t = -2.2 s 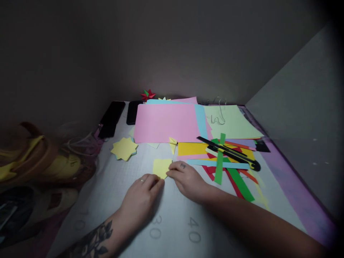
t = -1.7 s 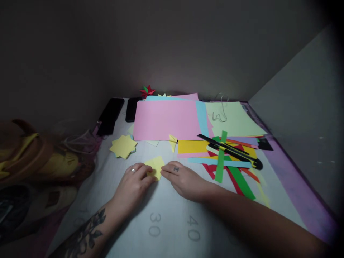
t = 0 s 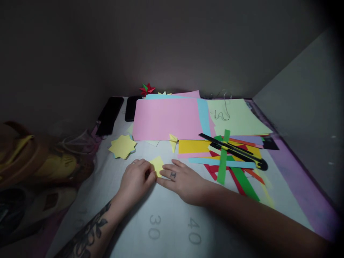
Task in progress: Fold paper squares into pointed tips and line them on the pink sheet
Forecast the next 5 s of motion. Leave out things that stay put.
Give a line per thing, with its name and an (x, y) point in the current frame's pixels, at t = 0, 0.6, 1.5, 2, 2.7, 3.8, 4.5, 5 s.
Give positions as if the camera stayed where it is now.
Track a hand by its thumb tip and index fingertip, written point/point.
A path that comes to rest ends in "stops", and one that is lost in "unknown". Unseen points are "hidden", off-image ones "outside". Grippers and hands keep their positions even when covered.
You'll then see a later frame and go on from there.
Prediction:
small yellow folding paper: (157, 166) (155, 169) (155, 172) (163, 181) (158, 164) (160, 171) stops
left hand: (152, 172)/(151, 175) (145, 169)/(148, 170) (148, 180)/(154, 180) (158, 183)/(161, 183) (156, 174)/(150, 170) (154, 186)/(163, 183) (155, 188)/(163, 187) (156, 190)/(167, 182)
right hand: (170, 185)/(156, 182) (171, 184)/(162, 184) (173, 183)/(161, 184) (168, 178)/(166, 182) (162, 181)/(155, 177) (167, 175)/(162, 178) (167, 170)/(166, 175) (167, 169)/(167, 174)

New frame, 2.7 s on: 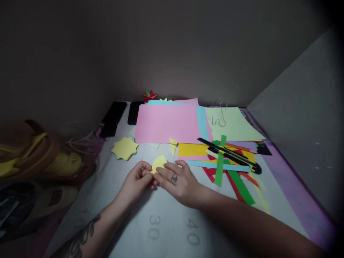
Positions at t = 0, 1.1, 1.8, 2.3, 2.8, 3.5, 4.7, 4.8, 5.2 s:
small yellow folding paper: (159, 165) (161, 172) stops
left hand: (157, 174)/(152, 171) (155, 186)/(163, 184) (156, 188)/(163, 187) (156, 190)/(167, 183) (157, 191)/(165, 184) (155, 196)/(163, 183) (145, 181)/(157, 172) (146, 179)/(158, 169) (148, 177)/(156, 160)
right hand: (163, 181)/(156, 177) (167, 176)/(163, 179) (167, 171)/(167, 176) (168, 171)/(168, 175) (168, 169)/(167, 173) (167, 169)/(167, 172) (174, 185)/(162, 180) stops

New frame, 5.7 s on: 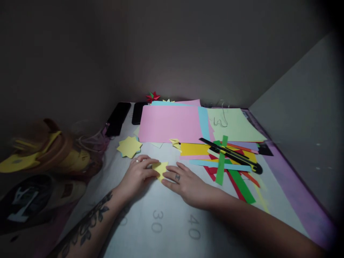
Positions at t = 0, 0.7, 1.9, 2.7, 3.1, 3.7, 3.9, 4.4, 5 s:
left hand: (156, 174)/(160, 176) (157, 171)/(158, 175) (159, 168)/(159, 171) (159, 167)/(160, 171) (159, 167)/(159, 171) (159, 168)/(159, 170) (159, 168)/(159, 170) (154, 163)/(155, 163) (151, 160)/(153, 161)
right hand: (175, 187)/(161, 183) (179, 186)/(160, 185) (178, 183)/(162, 182) (176, 183)/(160, 183) (177, 184)/(161, 185) (178, 182)/(162, 183) (179, 183)/(160, 180) (178, 185)/(161, 186) (180, 188)/(166, 191)

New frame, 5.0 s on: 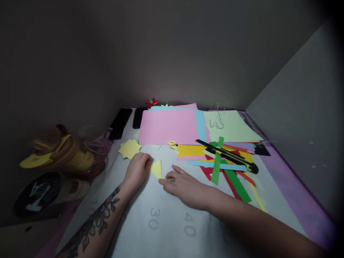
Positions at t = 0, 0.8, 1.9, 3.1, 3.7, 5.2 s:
small yellow folding paper: (157, 170) (157, 170) (157, 174) (158, 174) (160, 185) (160, 187)
left hand: (150, 161)/(151, 163) (149, 165)/(150, 161) (163, 175)/(161, 181) (160, 177)/(157, 180) (155, 182)/(161, 180) (156, 183)/(162, 183)
right hand: (177, 188)/(163, 191) (177, 190)/(161, 186) (166, 176)/(168, 183) (168, 175)/(167, 178) (167, 186)/(166, 183) (165, 182)/(166, 178)

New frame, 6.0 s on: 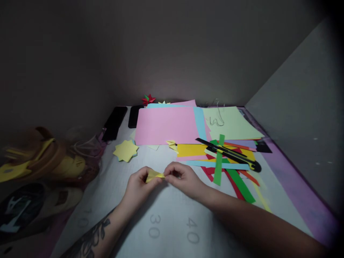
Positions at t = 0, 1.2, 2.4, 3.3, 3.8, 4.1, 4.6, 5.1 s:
small yellow folding paper: (155, 175) (156, 178) (154, 179) (163, 173) (165, 174) (166, 175) (166, 172) (166, 168)
left hand: (161, 178)/(154, 181) (165, 182)/(161, 179) (157, 177)/(158, 183) (159, 175)/(161, 180) (164, 184)/(156, 182) (165, 186)/(161, 182) (163, 182)/(158, 183) (159, 178)/(161, 177)
right hand: (166, 177)/(166, 177) (166, 179)/(164, 184) (169, 178)/(170, 183) (164, 177)/(165, 177) (166, 176)/(165, 177) (167, 178)/(165, 178) (165, 175)/(167, 176) (163, 174)/(167, 176)

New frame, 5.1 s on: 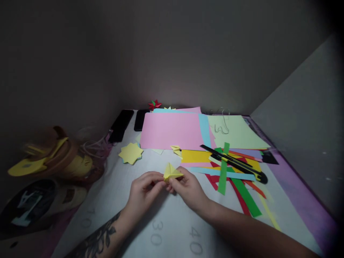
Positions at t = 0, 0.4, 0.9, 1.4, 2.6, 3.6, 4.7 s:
small yellow folding paper: (171, 173) (171, 175) (173, 178) (169, 182) (164, 176) (165, 181) (168, 180)
left hand: (164, 182)/(166, 181) (163, 181)/(158, 183) (163, 183)/(162, 188) (162, 184)/(162, 188) (164, 181)/(157, 170) (163, 181)/(164, 180) (160, 186)/(165, 183)
right hand: (168, 178)/(172, 180) (167, 180)/(172, 182) (174, 179)/(174, 170) (174, 178)/(172, 182) (170, 175)/(172, 176) (171, 182)/(171, 185) (176, 180)/(173, 182)

